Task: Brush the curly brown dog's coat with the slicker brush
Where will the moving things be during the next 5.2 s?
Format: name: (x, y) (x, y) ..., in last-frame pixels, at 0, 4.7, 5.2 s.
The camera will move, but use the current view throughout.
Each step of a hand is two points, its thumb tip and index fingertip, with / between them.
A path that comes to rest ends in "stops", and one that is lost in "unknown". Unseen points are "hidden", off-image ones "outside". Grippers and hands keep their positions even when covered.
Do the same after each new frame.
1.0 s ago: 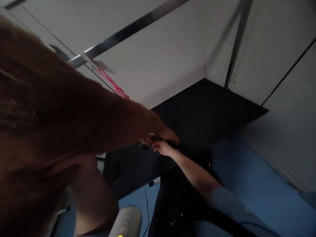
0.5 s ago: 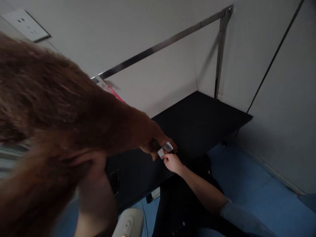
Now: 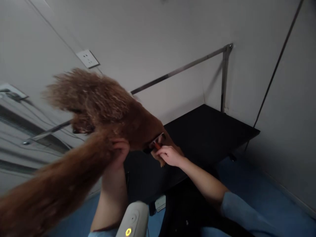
slicker brush with orange handle: (157, 145) (182, 152) (170, 165)
right hand: (162, 160)/(156, 162) (184, 161)/(188, 160) (185, 159)/(187, 159)

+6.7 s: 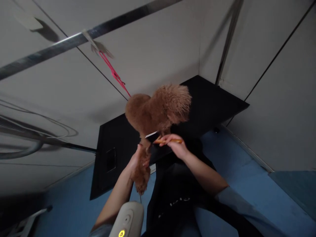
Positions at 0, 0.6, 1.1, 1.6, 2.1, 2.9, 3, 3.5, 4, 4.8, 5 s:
slicker brush with orange handle: (158, 140) (169, 128) (176, 130) (151, 127) (156, 180) (142, 143) (138, 123) (142, 151) (140, 128) (145, 128) (143, 136)
curly brown dog: hidden hidden (152, 113) (134, 118) (129, 131) (126, 122) (124, 116) (125, 119) (123, 113) (128, 113) (128, 115)
right hand: (170, 142)/(171, 143) (174, 139)/(175, 139) (176, 114)/(180, 117) (142, 125)/(151, 131) (159, 161)/(162, 173) (138, 139)/(142, 142) (137, 136)/(140, 139) (137, 148)/(140, 150) (135, 142)/(140, 144) (139, 138)/(145, 140) (139, 139)/(144, 142)

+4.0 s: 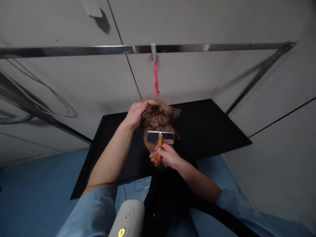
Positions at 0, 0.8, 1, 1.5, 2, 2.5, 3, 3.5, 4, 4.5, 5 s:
slicker brush with orange handle: (160, 141) (164, 142) (160, 149) (165, 139) (168, 140) (169, 141) (172, 152) (162, 148) (158, 162) (162, 151) (160, 143)
right hand: (153, 154)/(155, 156) (158, 151)/(160, 153) (157, 152)/(159, 156) (162, 149)/(163, 152) (166, 150)/(167, 152) (167, 151)/(168, 153) (169, 152)/(171, 156) (158, 157)/(159, 160) (156, 158)/(157, 163) (156, 158)/(157, 160) (154, 155)/(155, 157)

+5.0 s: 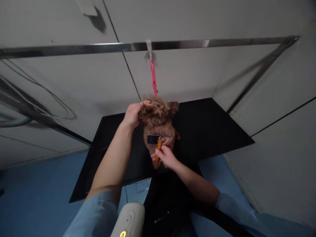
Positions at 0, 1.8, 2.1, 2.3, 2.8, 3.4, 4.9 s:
slicker brush with orange handle: (159, 143) (149, 162) (151, 162) (160, 141) (158, 144) (160, 137) (157, 157)
curly brown dog: (159, 126) (161, 134) (160, 131) (160, 130) (157, 129) stops
left hand: (144, 102)/(149, 106) (168, 108)/(162, 116) unknown
right hand: (153, 156)/(154, 158) (146, 157)/(148, 161) (149, 154)/(151, 159) (151, 153)/(153, 156) (157, 149)/(159, 152) (160, 140)/(160, 144) (159, 152)/(160, 158)

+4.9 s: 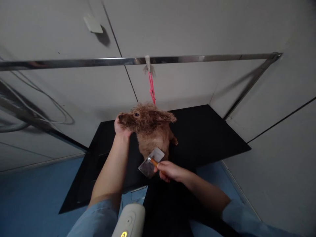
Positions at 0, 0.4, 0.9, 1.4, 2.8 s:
slicker brush with orange handle: (153, 163) (155, 159) (159, 155) (160, 150) (153, 161)
left hand: (121, 112)/(123, 114) (125, 111)/(128, 113) (126, 112)/(130, 113) (127, 111)/(132, 115) (130, 112)/(134, 118)
right hand: (155, 158)/(156, 164) (155, 159)/(156, 164) (154, 162)/(154, 166) (155, 161)/(157, 164) (149, 158)/(150, 162)

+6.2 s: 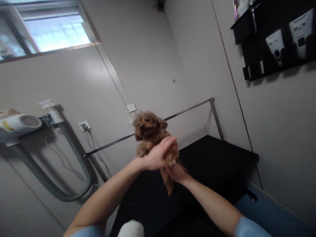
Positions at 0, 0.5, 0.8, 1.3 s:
curly brown dog: (157, 140) (166, 144) (167, 141) (158, 140)
left hand: (170, 166)/(176, 144) (170, 158)/(171, 155) (164, 142)/(165, 142) (144, 148)/(150, 153)

